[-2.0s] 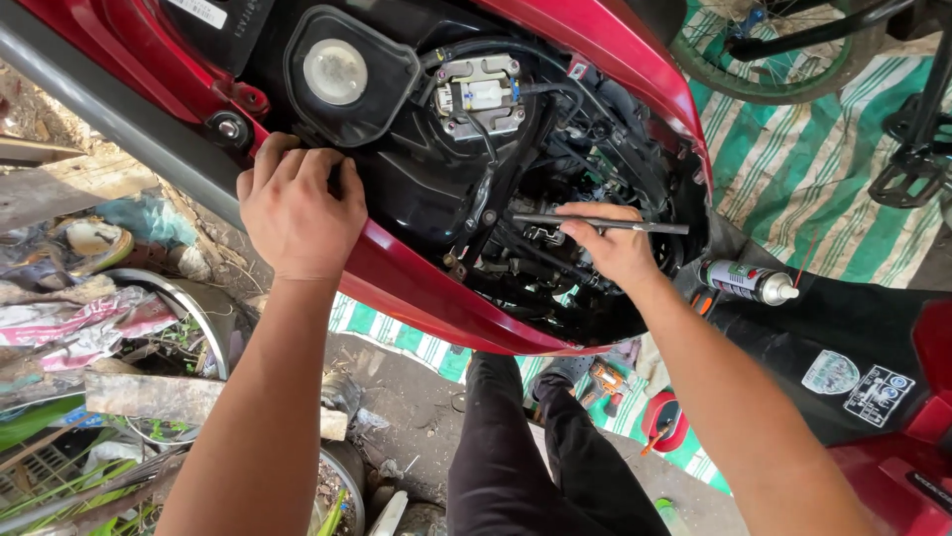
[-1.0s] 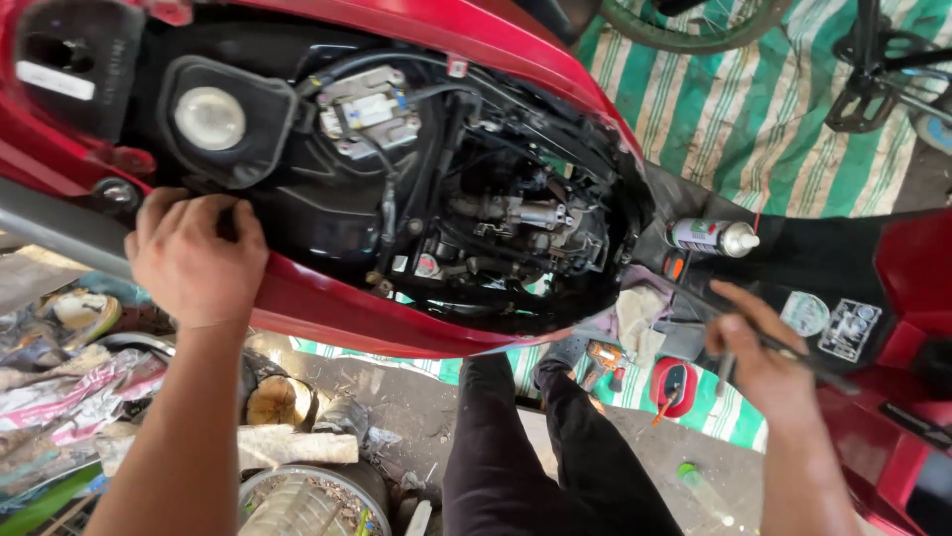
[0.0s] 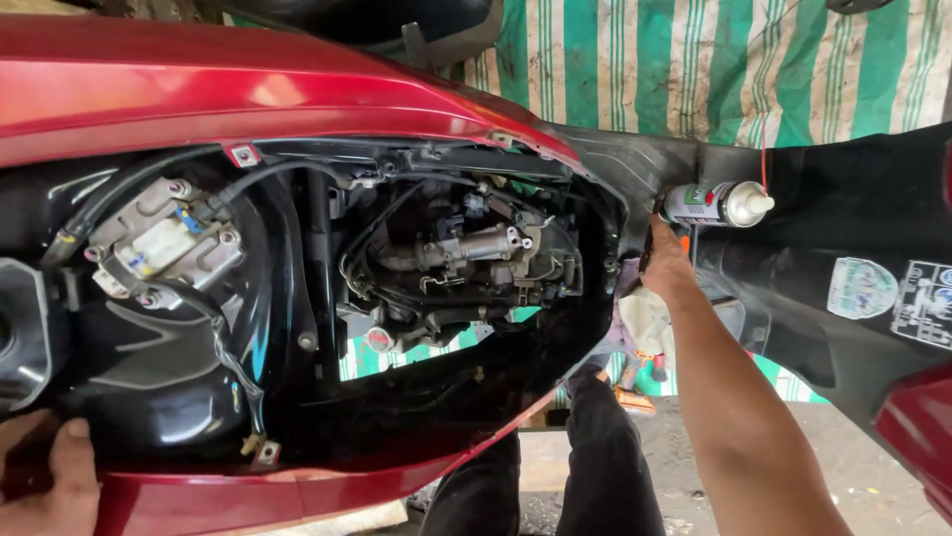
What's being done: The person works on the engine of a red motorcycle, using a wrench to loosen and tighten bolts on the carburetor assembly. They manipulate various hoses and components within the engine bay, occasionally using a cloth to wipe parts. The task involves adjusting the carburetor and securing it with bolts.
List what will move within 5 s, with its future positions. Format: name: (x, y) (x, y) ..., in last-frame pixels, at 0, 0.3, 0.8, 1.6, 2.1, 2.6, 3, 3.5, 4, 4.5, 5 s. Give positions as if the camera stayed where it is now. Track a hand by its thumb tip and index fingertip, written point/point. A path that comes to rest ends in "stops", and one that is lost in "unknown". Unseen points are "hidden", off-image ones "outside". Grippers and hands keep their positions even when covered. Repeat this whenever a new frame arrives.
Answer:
T-handle socket wrench: (657, 246) (671, 284) stops
left hand: (74, 428)/(50, 416) (87, 432)/(58, 427) (480, 323)/(478, 285) (463, 276)/(436, 219) (422, 214)/(419, 189) (426, 222)/(427, 226) (425, 221)/(419, 224) (458, 183)/(455, 204) (472, 179)/(463, 196) (490, 184)/(482, 193) (494, 185)/(487, 191)
right hand: (650, 268)/(654, 213) (640, 257)/(654, 232) (569, 279)/(590, 261) (584, 285)/(588, 267) (584, 284)/(588, 268) (585, 283)/(587, 268) (584, 281)/(586, 268) (588, 283)/(592, 267) (590, 286)/(593, 269) (542, 227)/(546, 210) (494, 217)/(506, 208)

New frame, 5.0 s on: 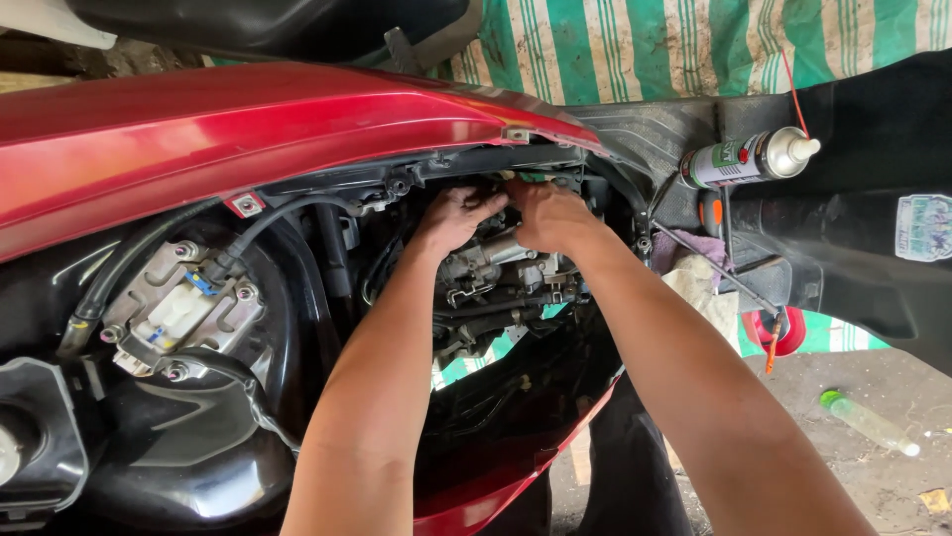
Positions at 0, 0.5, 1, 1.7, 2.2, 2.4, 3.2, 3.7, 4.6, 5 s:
left hand: (506, 194)/(498, 200) (477, 180)/(478, 198) (483, 215)/(482, 209) (475, 219)/(477, 216) (478, 218)/(478, 210) (477, 216)/(484, 212) (471, 214)/(480, 219) (508, 214)/(481, 214) (482, 217)/(469, 222) (494, 214)/(484, 214)
right hand: (511, 226)/(520, 213) (491, 218)/(501, 202) (503, 207)/(506, 204) (509, 215)/(503, 209) (504, 220)/(506, 219) (510, 219)/(500, 208) (486, 233)/(481, 208) (499, 226)/(497, 214) (491, 235)/(488, 218) (492, 228)/(487, 222)

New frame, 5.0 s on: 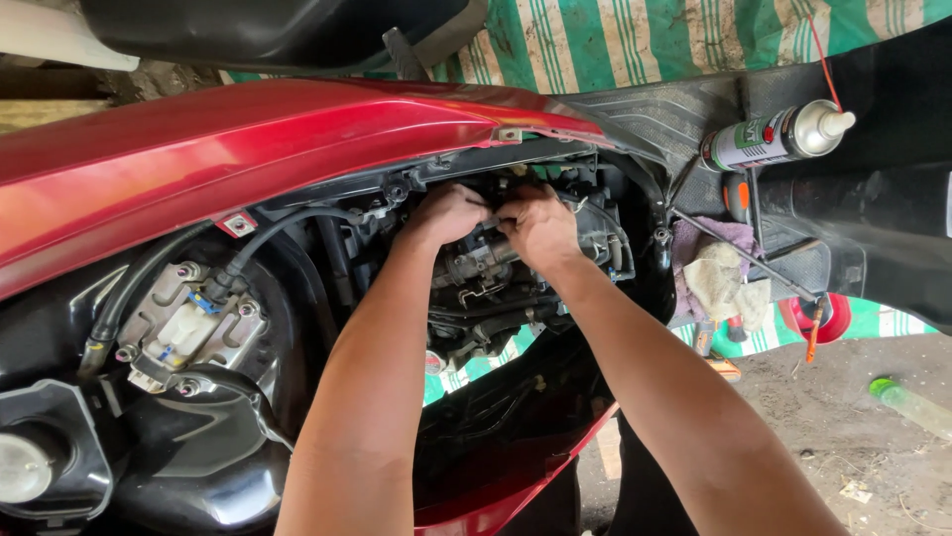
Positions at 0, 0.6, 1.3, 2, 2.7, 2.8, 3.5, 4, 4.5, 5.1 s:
fuel injector with black mounting cap: (497, 220) (501, 226) (500, 230) (693, 375) (673, 294) (671, 287) (653, 213) (673, 197) (606, 269) (567, 245)
black wiring connector: hidden hidden hidden (525, 182) (497, 188) (499, 186) (508, 195) (520, 200) stops
left hand: (501, 213)/(492, 213) (500, 217)/(496, 215) (497, 219)/(496, 220) (523, 228)/(533, 195) (493, 198)/(484, 176) (494, 199)/(483, 178) (505, 197)/(502, 191) (516, 210)/(518, 201) (505, 197)/(504, 191) (511, 200)/(512, 190)
right hand: (502, 226)/(497, 220) (498, 238)/(491, 238) (504, 254)/(498, 218) (710, 361)/(699, 337) (612, 300)/(602, 263) (606, 300)/(596, 265) (663, 224)/(652, 216) (675, 204)/(662, 207) (619, 271)/(607, 248) (567, 261)/(581, 231)

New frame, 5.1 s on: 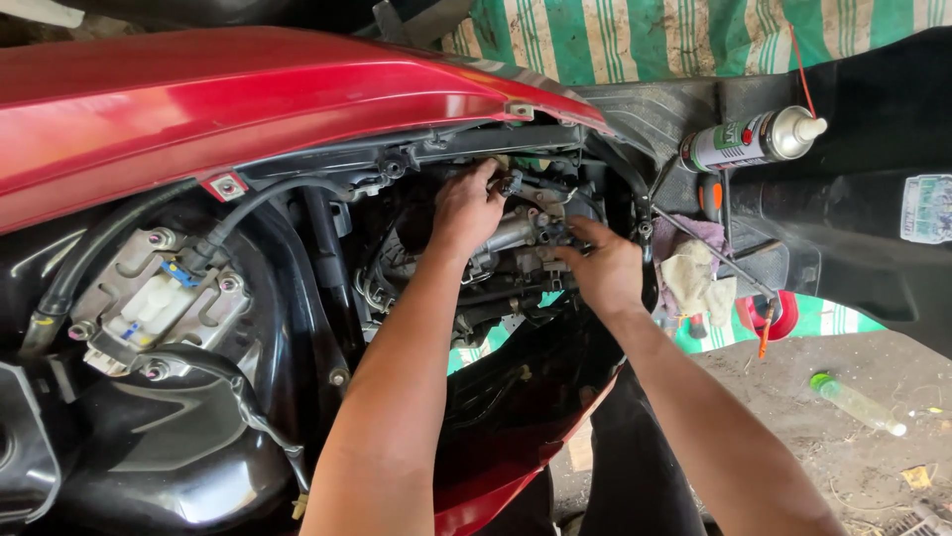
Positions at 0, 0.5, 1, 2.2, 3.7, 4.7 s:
fuel injector with black mounting cap: (553, 234) (550, 228) (549, 228) (543, 228) (531, 225) (534, 226)
black wiring connector: (504, 183) (510, 182) (518, 195) (525, 203) (519, 200) hidden
left hand: (499, 185)/(501, 175) (503, 185)/(503, 176) (515, 199)/(515, 182) (520, 210)/(527, 197) (517, 211)/(524, 193) (517, 214)/(538, 218)
right hand: (553, 249)/(568, 220) (549, 243)/(567, 224) (547, 247)/(564, 230) (547, 252)/(562, 237) (542, 245)/(545, 223) (617, 293)/(618, 280)

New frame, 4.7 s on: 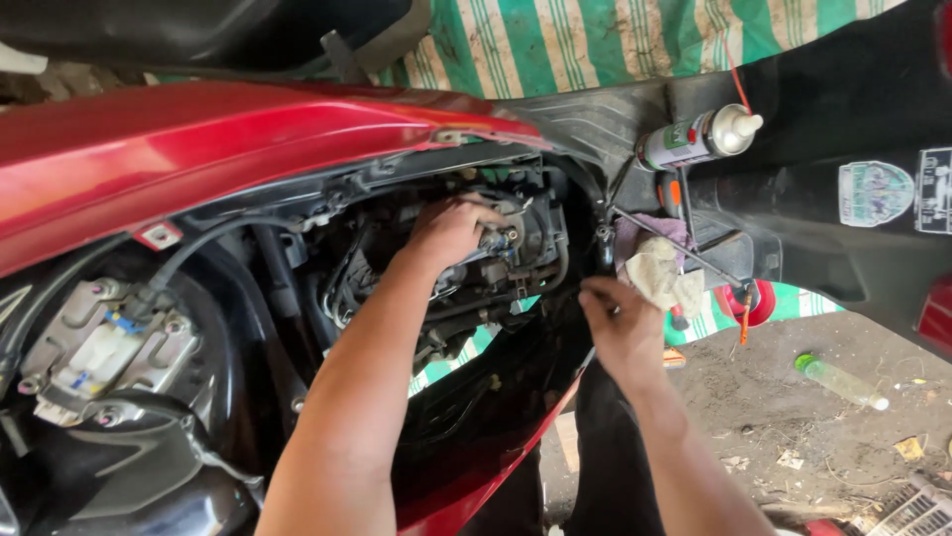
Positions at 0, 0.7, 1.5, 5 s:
fuel injector with black mounting cap: (500, 237) (492, 237) (480, 225) (464, 231)
left hand: (482, 226)/(503, 229) (480, 224)/(502, 236) (470, 216)/(492, 215) (436, 467)/(354, 404)
right hand: (583, 297)/(584, 284) (514, 350)/(520, 331) unknown

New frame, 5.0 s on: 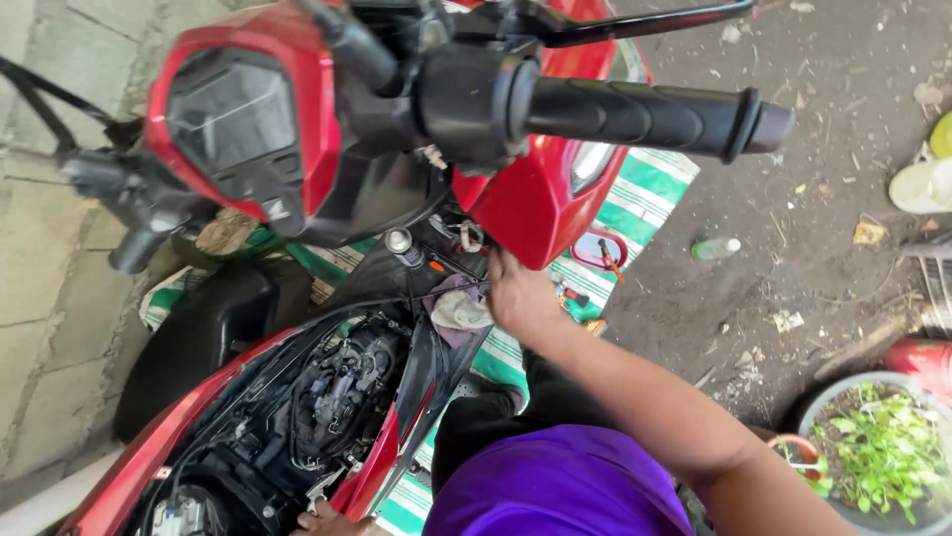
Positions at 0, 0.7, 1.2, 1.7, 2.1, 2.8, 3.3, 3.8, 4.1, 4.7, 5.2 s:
silver bolt: hidden hidden (508, 261) (503, 332) (478, 365) (445, 409) (434, 403) (433, 403) (431, 400) stops
silver bolt: hidden hidden hidden hidden hidden hidden hidden hidden hidden (492, 284) (463, 358)
left hand: (380, 510)/(313, 502) (383, 505)/(318, 491) (385, 502)/(322, 489) (387, 486)/(320, 484) (469, 368)/(488, 360) (405, 396)/(453, 383) (398, 391)/(442, 375) (404, 387)/(440, 376) (395, 388)/(440, 372) (398, 389)/(433, 372) (419, 398)/(428, 380)
right hand: (496, 285)/(490, 252) (465, 251)/(507, 246) (505, 266)/(505, 259) (511, 351)/(506, 336) (462, 418)/(448, 403) (493, 256)/(506, 235) (505, 251)/(524, 232) (514, 242)/(526, 234) (500, 245)/(510, 233) (498, 287)/(484, 271) (477, 363)/(456, 344)

